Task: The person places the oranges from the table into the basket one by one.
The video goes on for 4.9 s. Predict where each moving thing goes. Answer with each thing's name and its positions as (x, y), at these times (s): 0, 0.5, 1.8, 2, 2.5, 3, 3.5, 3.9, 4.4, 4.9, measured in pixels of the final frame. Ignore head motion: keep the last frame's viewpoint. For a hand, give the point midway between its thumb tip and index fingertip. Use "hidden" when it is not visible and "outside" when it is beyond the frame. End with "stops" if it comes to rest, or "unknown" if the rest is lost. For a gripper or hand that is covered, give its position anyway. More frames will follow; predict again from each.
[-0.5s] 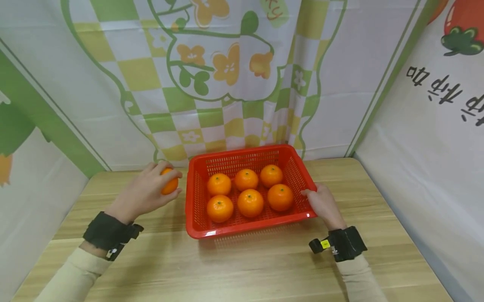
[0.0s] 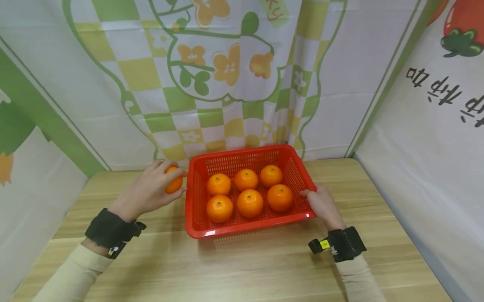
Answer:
orange: (172, 180) (186, 179) (228, 176) (233, 176) (240, 179) (248, 179) (254, 179) (258, 179) (262, 179) (265, 183)
left hand: (181, 182) (192, 184) (231, 184) (236, 183) (241, 187) (247, 187) (256, 188) (259, 188) (264, 188) (266, 192)

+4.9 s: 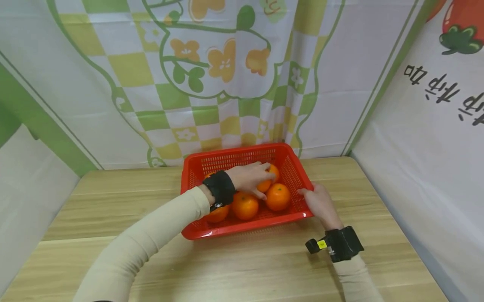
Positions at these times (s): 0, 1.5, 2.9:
left hand: (263, 191) (262, 193) (256, 182)

